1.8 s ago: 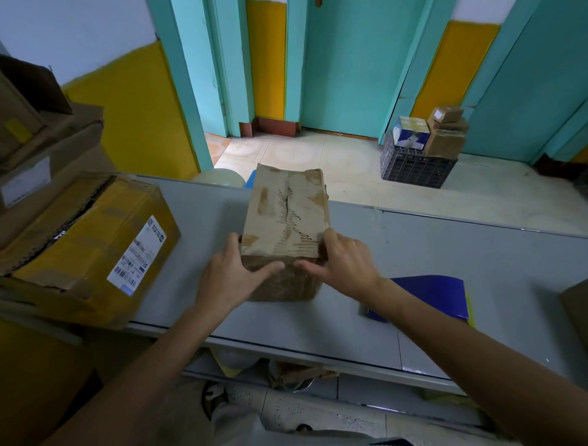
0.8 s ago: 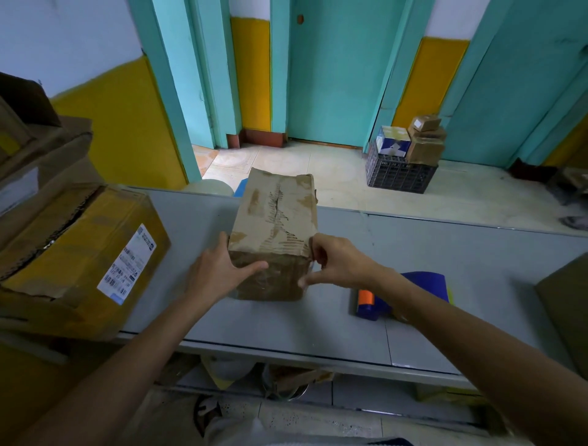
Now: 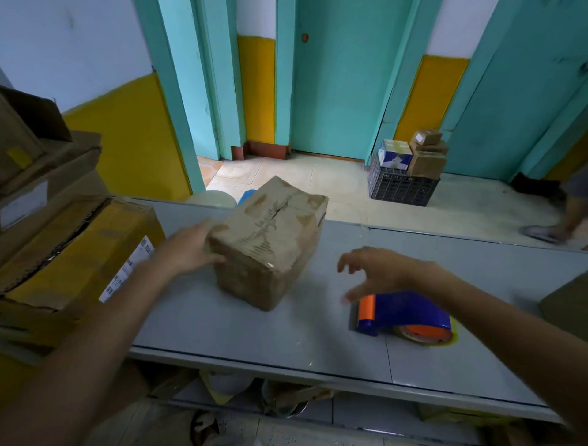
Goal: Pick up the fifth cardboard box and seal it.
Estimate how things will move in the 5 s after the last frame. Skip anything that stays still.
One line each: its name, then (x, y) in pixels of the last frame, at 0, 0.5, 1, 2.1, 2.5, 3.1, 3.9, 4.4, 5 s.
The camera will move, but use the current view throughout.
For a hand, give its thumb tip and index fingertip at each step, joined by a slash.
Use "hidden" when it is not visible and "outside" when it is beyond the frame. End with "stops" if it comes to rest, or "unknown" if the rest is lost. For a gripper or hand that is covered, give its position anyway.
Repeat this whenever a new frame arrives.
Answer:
brown cardboard box with handwriting: (268, 241) (271, 232) (271, 244) (250, 237) (250, 237) (250, 237) (250, 237) (250, 237) (280, 228)
blue and orange tape dispenser: (404, 316) (404, 317) (389, 249) (289, 223) (281, 216) (292, 191) (333, 261) (338, 263) (343, 263)
left hand: (228, 257)/(218, 223) (264, 279)/(273, 230) (291, 230)/(283, 217) (255, 234)/(266, 227) (251, 234)/(262, 232) (246, 202)/(255, 197) (224, 242)/(225, 244) (235, 240)/(232, 240) (293, 239)/(294, 212)
right hand: (340, 299)/(337, 270) (399, 315)/(376, 285) (399, 254)/(357, 214) (321, 246)/(297, 191) (308, 245)/(284, 195) (319, 219)/(290, 165) (357, 298)/(330, 237) (354, 296)/(335, 249) (357, 297)/(338, 245)

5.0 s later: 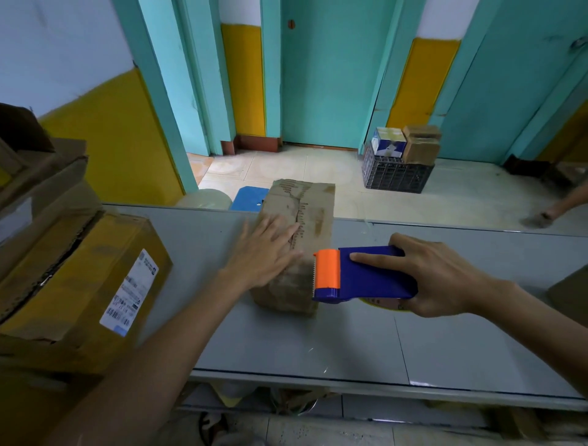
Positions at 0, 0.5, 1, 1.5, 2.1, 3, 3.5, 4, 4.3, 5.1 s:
brown cardboard box with handwriting: (296, 244) (294, 242) (294, 242) (292, 242) (290, 243) (293, 240) (292, 238) (293, 235) (292, 240) (333, 201)
blue and orange tape dispenser: (364, 275) (391, 276) (395, 284) (368, 300) (381, 321) (375, 319) stops
left hand: (301, 245)/(299, 215) (296, 249)/(292, 219) (298, 251)/(291, 218) (294, 247)/(291, 218) (233, 229)/(243, 225) (266, 274)/(255, 259) (277, 272)/(252, 257) (279, 265)/(271, 230) (282, 273)/(254, 230) (321, 258)/(305, 187)
right hand: (376, 305)/(352, 251) (406, 306)/(381, 251) (407, 310)/(386, 263) (383, 312)/(356, 272) (379, 338)/(360, 295) (318, 275)/(323, 258) (309, 280)/(324, 258) (305, 264)/(322, 254) (330, 227)/(327, 223) (366, 171)/(394, 156)

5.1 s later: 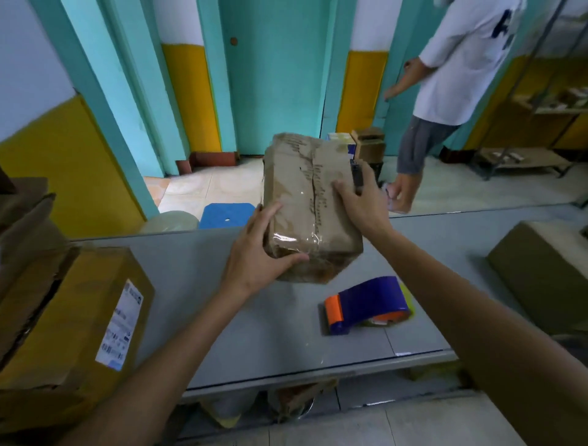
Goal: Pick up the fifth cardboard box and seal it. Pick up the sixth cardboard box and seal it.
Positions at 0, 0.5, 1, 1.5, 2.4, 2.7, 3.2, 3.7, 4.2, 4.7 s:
brown cardboard box with handwriting: (311, 206) (523, 196) (551, 277) (540, 279) hidden hidden hidden (418, 246) stops
blue and orange tape dispenser: (369, 304) (369, 304) (369, 304) (369, 304) (369, 304) (369, 304) (369, 304) (369, 304) (354, 312) (333, 258)
yellow cardboard box with white label: (69, 331) (69, 331) (69, 331) (69, 331) (69, 331) (79, 322) (147, 279) (214, 240) (230, 237) (214, 259)
left hand: (309, 257)/(286, 197) (531, 239)/(471, 177) outside/(514, 271) (523, 285)/(474, 254) (37, 420)/outside (30, 358)/outside (120, 306)/(90, 289) (172, 242)/(189, 231) (238, 257)/(220, 213) (188, 276)/(188, 217)
right hand: (334, 177)/(354, 161) (552, 156)/(554, 137) (557, 246)/(544, 230) (535, 222)/(532, 200) (150, 309)/(135, 284) (121, 255)/(124, 234) (163, 216)/(166, 216) (276, 251)/(284, 235) (360, 324)/(336, 285) (308, 269)/(292, 252)

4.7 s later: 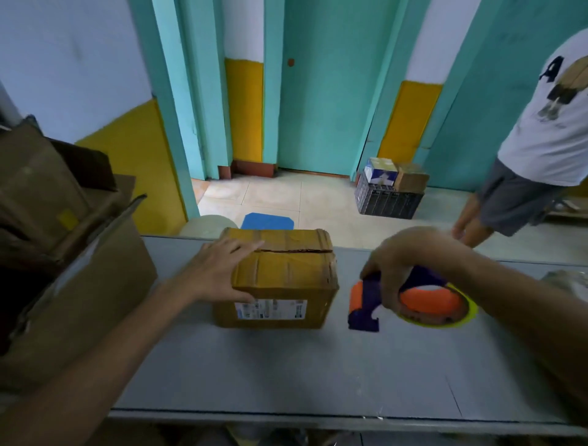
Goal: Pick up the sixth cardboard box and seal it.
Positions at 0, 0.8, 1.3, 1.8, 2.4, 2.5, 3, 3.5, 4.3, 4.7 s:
blue and orange tape dispenser: (409, 299) (271, 214) (263, 216) (268, 218) (271, 219) (277, 220) (320, 229) (313, 239) (311, 245) (311, 244)
left hand: (259, 294)/(264, 233) (229, 255)/(229, 232) (206, 204)/(224, 212) (229, 225)/(233, 221) (219, 210)/(220, 206) (227, 212)/(224, 216) (189, 237)/(184, 238) (211, 269)/(209, 271) (263, 297)/(267, 225) (251, 300)/(262, 229)
right hand: (392, 310)/(365, 285) (252, 226)/(241, 173) (251, 231)/(244, 185) (264, 237)/(248, 180) (270, 237)/(240, 183) (275, 239)/(244, 185) (316, 244)/(287, 196) (305, 248)/(274, 211) (302, 243)/(269, 215) (312, 243)/(274, 209)

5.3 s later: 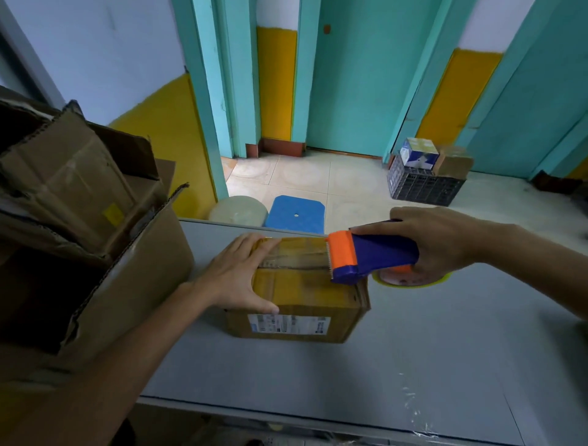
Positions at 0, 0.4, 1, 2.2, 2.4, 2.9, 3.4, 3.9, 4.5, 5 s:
blue and orange tape dispenser: (380, 256) (449, 280) (393, 297) (408, 345) (462, 318) (420, 258) (385, 259) (364, 281) (413, 329) (423, 324)
yellow cardboard box with white label: (296, 289) (303, 286) (289, 279) (290, 283) (293, 295) (289, 284) (334, 304) stops
left hand: (279, 309)/(282, 235) (285, 315)/(282, 237) (365, 300)/(363, 247) (355, 282)/(344, 268) (368, 259)/(349, 249) (244, 247)/(229, 254) (272, 234)/(277, 231) (306, 264)/(309, 271) (257, 293)/(262, 298) (284, 280)/(286, 285)
right hand: (380, 274)/(347, 219) (444, 304)/(420, 246) (400, 315)/(373, 269) (408, 337)/(373, 312) (446, 311)/(415, 284) (414, 258)/(396, 217) (385, 270)/(357, 207) (370, 296)/(341, 220) (412, 350)/(383, 273) (428, 348)/(395, 275)

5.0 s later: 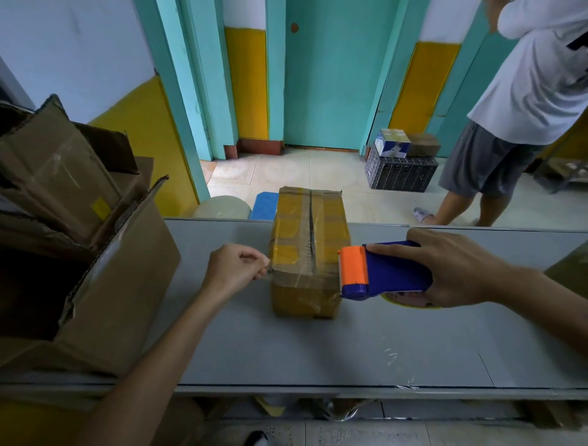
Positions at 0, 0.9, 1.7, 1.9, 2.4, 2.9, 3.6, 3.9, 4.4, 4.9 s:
blue and orange tape dispenser: (386, 272) (394, 273) (439, 286) (442, 289) (398, 316) (431, 316) (445, 313) stops
yellow cardboard box with white label: (309, 252) (317, 248) (324, 250) (323, 249) (317, 248) (312, 250) stops
left hand: (267, 258)/(269, 262) (329, 255)/(324, 229) (328, 256)/(322, 230) (328, 256)/(322, 229) (325, 254)/(320, 228) (273, 228)/(275, 220) (276, 285)/(278, 263) (268, 284)/(276, 262) (287, 285)/(279, 268) (305, 288)/(274, 269)
right hand: (395, 297)/(365, 240) (393, 301)/(366, 244) (438, 313)/(411, 254) (436, 312)/(410, 261) (384, 318)/(356, 289) (419, 333)/(395, 288) (346, 287)/(343, 270) (357, 281)/(340, 267) (344, 290)/(343, 271) (330, 287)/(340, 267)

